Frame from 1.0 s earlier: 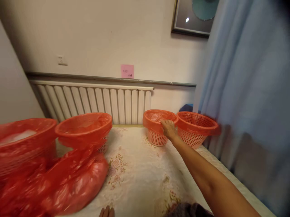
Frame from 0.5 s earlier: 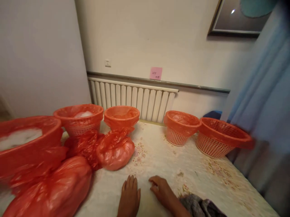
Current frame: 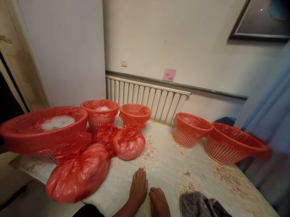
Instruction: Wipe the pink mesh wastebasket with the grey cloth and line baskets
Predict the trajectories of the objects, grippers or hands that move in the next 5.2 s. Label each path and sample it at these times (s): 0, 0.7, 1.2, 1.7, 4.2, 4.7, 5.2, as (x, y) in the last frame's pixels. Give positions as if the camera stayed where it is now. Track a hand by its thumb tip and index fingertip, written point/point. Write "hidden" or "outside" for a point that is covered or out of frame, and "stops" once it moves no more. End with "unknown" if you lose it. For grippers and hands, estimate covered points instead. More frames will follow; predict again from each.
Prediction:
pink mesh wastebasket: (51, 142) (51, 142) (51, 142) (51, 142) hidden (36, 121) (55, 96)
red bag with white stuffing: (52, 125) (52, 125) (52, 125) (52, 125) hidden (37, 117) (57, 95)
small tied red bag: (129, 143) (129, 143) (129, 143) (128, 146) (124, 151) stops
left hand: (144, 180)/(146, 172) (138, 181)/(143, 180) (140, 181)/(145, 178) (143, 181)/(146, 179) unknown

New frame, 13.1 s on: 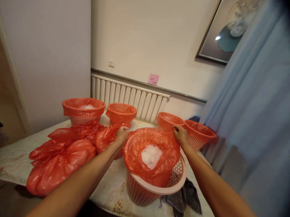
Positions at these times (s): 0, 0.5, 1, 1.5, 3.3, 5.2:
red bag with white stuffing: (152, 157) (152, 152) (156, 155) (156, 155) (157, 162) hidden
left hand: (129, 126)/(130, 125) (126, 124)/(130, 120) (129, 122)/(134, 119) (153, 126)/(149, 120) (159, 151)/(159, 152) (165, 160)/(167, 156)
right hand: (175, 130)/(172, 128) (182, 125)/(178, 123) (199, 133)/(195, 130) (172, 177)/(165, 163) (168, 139)/(167, 133) unknown

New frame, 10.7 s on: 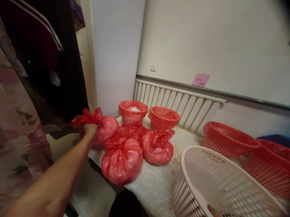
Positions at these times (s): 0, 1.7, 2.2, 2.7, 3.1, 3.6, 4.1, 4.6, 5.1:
pink mesh wastebasket: hidden hidden hidden hidden (242, 208) (251, 210) (245, 205) (241, 206) (245, 202)
red bag with white stuffing: (100, 128) hidden (110, 131) stops
large tied red bag: (122, 160) (122, 160) (122, 161) (123, 156) stops

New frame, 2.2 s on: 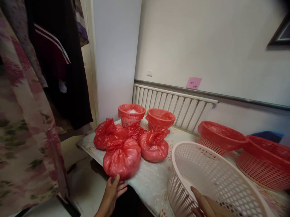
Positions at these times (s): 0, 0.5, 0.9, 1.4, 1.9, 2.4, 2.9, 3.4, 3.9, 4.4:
pink mesh wastebasket: hidden hidden (216, 186) (221, 186) (219, 184) (216, 185) (217, 180) (212, 187) (214, 176) (212, 186)
grey cloth: hidden hidden outside outside outside outside outside (260, 215) (245, 214) (249, 212)
large tied red bag: (122, 159) (122, 154) stops
left hand: (117, 174)/(116, 175) (122, 166)/(120, 166) (141, 178)/(139, 173) outside/(231, 208) (223, 213)/(224, 213) (219, 212)/outside outside (196, 186)/(194, 194) (208, 200)/(208, 207) (205, 196)/(192, 186)

